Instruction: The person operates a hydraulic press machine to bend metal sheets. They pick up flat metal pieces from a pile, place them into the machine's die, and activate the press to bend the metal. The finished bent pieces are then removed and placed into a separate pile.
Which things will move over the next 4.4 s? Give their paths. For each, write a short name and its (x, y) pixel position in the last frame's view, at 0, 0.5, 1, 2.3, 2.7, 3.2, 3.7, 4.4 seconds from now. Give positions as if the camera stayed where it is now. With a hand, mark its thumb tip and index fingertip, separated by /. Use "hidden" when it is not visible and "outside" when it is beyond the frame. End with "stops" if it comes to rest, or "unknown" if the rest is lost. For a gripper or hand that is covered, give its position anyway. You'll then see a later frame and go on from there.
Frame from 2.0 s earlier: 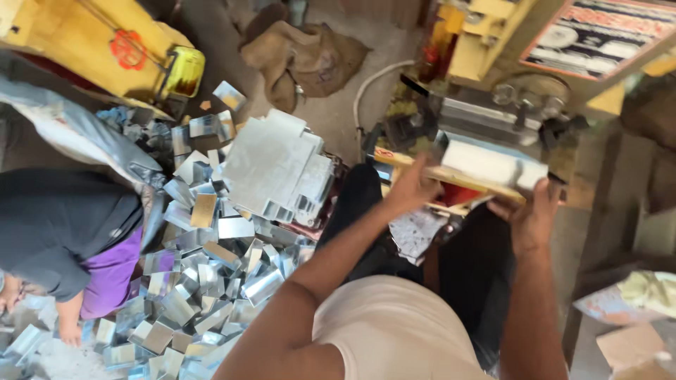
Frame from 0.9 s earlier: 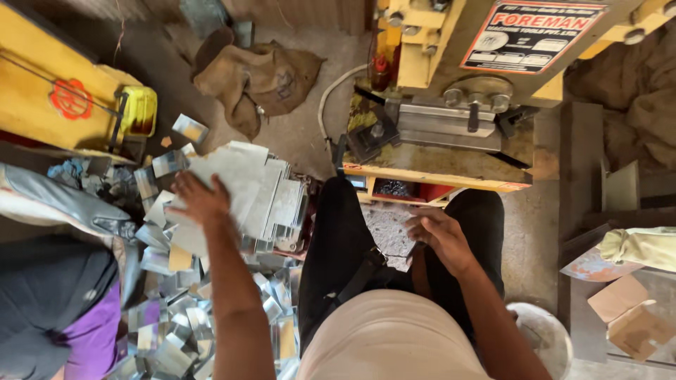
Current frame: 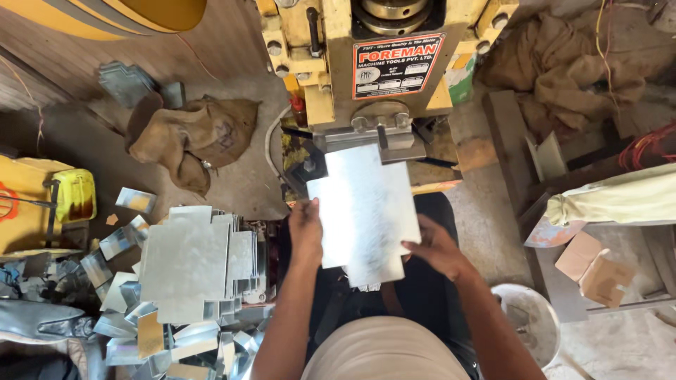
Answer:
galvanized metal sheet: (364, 214) (380, 183) (381, 178) (384, 176) (377, 172) (380, 170) (376, 170) (378, 150)
left hand: (317, 201)/(318, 201) (346, 210)/(348, 207) (325, 200)/(343, 204) (345, 211)/(349, 205) (329, 200)/(343, 198) (325, 195)/(355, 204) (351, 201)/(345, 185) (371, 214)/(374, 207)
right hand: (401, 244)/(399, 222) (418, 200)/(428, 177) (449, 181)/(423, 178) (426, 205)/(432, 179) (436, 182)/(422, 181) (435, 160)/(414, 159) (391, 205)/(384, 205) (395, 196)/(387, 198)

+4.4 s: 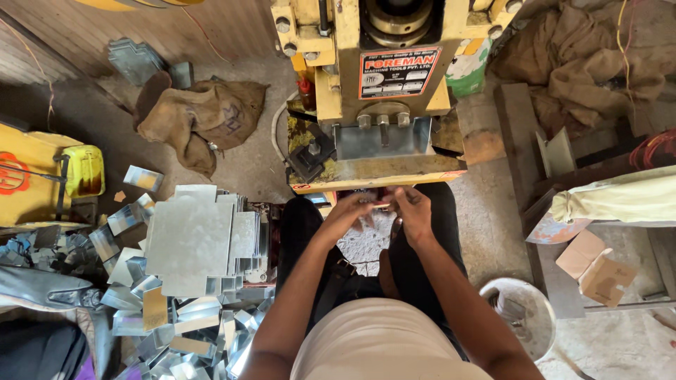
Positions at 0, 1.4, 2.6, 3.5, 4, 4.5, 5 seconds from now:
galvanized metal sheet: (382, 140) (383, 138) (374, 193) hidden hidden hidden hidden
galvanized metal sheet: (189, 240) (189, 240) (189, 240) (165, 254) (227, 227) (369, 205) (388, 171)
left hand: (372, 204)/(376, 198) (351, 169)/(336, 147) (343, 243)/(340, 234) (164, 237)/(115, 248) (202, 214)/(185, 225) (327, 194)/(329, 197) (352, 196)/(355, 191)
right hand: (397, 188)/(389, 190) (408, 164)/(427, 142) (410, 196)/(417, 187) (377, 219)/(369, 219) (371, 228)/(365, 228) (406, 235)/(405, 212) (435, 185)/(435, 172)

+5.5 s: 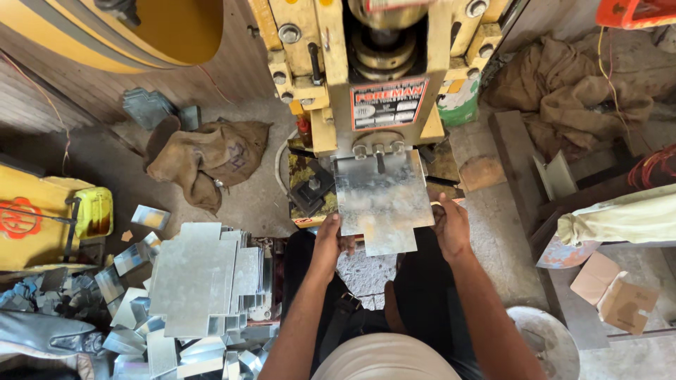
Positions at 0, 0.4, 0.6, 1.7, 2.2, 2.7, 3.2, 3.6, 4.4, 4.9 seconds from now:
galvanized metal sheet: (382, 198) (385, 195) (402, 191) (380, 196) (387, 181) (379, 189) (373, 185) (378, 172) (380, 190) (374, 164)
left hand: (335, 214)/(349, 217) (324, 214)/(354, 217) (335, 227)/(364, 212) (338, 227)/(348, 226) (316, 222)/(343, 217) (348, 223)/(355, 216) (347, 226)/(348, 213) (377, 205)/(376, 203) (334, 222)/(343, 203) (343, 196)/(329, 174)
right hand: (444, 194)/(428, 197) (434, 184)/(422, 184) (434, 211)/(425, 197) (429, 209)/(427, 197) (449, 181)/(424, 181) (394, 225)/(390, 220) (387, 215)/(380, 223) (408, 215)/(388, 223) (419, 202)/(419, 183) (402, 192)/(416, 170)

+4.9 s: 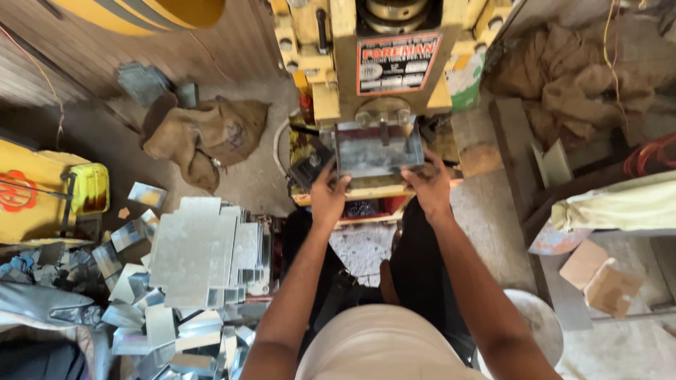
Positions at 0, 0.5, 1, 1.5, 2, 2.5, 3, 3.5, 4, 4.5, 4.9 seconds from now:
galvanized metal sheet: (379, 148) (385, 147) (383, 197) (182, 308) hidden hidden hidden hidden hidden hidden hidden
galvanized metal sheet: (193, 250) (193, 250) (193, 250) (193, 250) (178, 259) (244, 266) (392, 193) (384, 184) (391, 167) (401, 174) (378, 188)
left hand: (348, 179)/(334, 157) (356, 173)/(332, 156) (359, 237)/(348, 216) (311, 254)/(314, 247) (152, 265)/(125, 275) (207, 262)/(197, 276) (356, 211)/(353, 204) (348, 207)/(350, 206) (327, 198)/(348, 202) (345, 214)/(368, 197) (356, 217)/(354, 201)
right hand: (406, 177)/(421, 155) (410, 172)/(434, 147) (428, 192)/(429, 185) (321, 266)/(310, 264) (351, 244)/(342, 242) (365, 251)/(357, 239) (431, 210)/(434, 191) (429, 197)/(430, 183) (458, 181)/(434, 182) (434, 219)/(417, 200) (441, 211)/(444, 198)

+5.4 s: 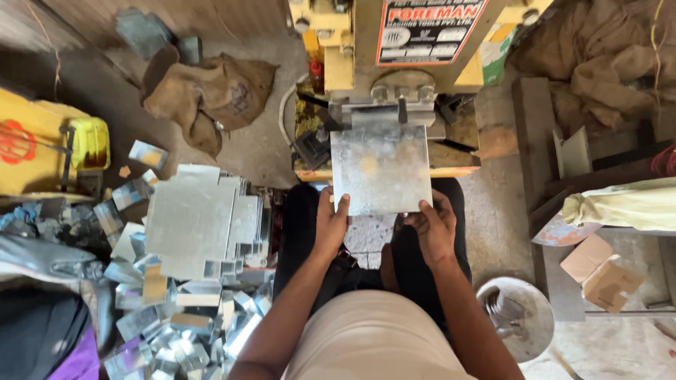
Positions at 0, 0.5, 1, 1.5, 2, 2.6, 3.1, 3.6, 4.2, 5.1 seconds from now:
galvanized metal sheet: (381, 169) (379, 158) (394, 137) (394, 158) (381, 148) (383, 137) (390, 180) (381, 133) (381, 136) (379, 191)
left hand: (346, 196)/(343, 193) (337, 189)/(340, 183) (315, 183)/(341, 177) (353, 188)/(361, 180) (350, 184)/(349, 177) (382, 152)/(389, 165) (331, 157)/(350, 163) (345, 165)/(335, 144) (348, 162)/(331, 155) (339, 251)/(343, 237)
right hand: (422, 201)/(423, 188) (438, 181)/(428, 167) (466, 167)/(438, 157) (399, 192)/(404, 176) (392, 184)/(386, 186) (414, 176)/(394, 184) (434, 168)/(433, 144) (404, 160)/(424, 130) (407, 160)/(427, 140) (431, 201)/(430, 184)

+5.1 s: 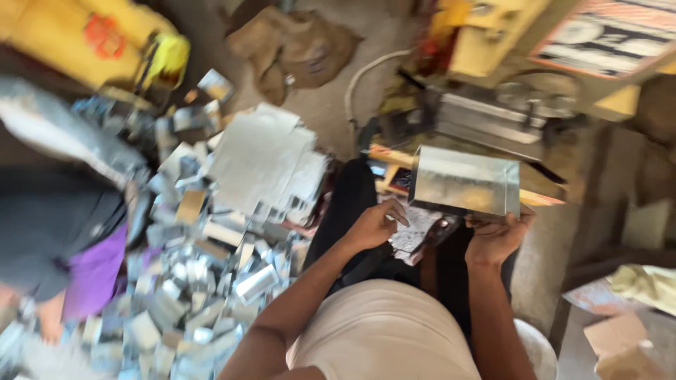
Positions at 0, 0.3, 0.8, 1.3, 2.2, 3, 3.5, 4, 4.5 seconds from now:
galvanized metal sheet: (466, 184) (246, 187) hidden hidden hidden hidden hidden hidden hidden
galvanized metal sheet: (254, 158) (254, 158) (251, 146) (237, 155) (475, 164) (472, 158) (495, 145) (490, 157) (473, 166)
left hand: (390, 228)/(399, 216) (386, 230)/(394, 221) (239, 131)/(208, 123) (215, 144)/(202, 157) (425, 164)/(426, 159) (409, 162)/(418, 173) (409, 155)/(430, 158) (423, 180)/(451, 171) (431, 183)/(429, 169)
right hand: (513, 213)/(516, 197) (367, 226)/(356, 224) (431, 221)/(419, 214) (433, 222)/(420, 215) (518, 208)/(522, 192) (531, 198)/(519, 185) (570, 186)/(536, 174) (480, 207)/(474, 192) (528, 213)/(543, 194)

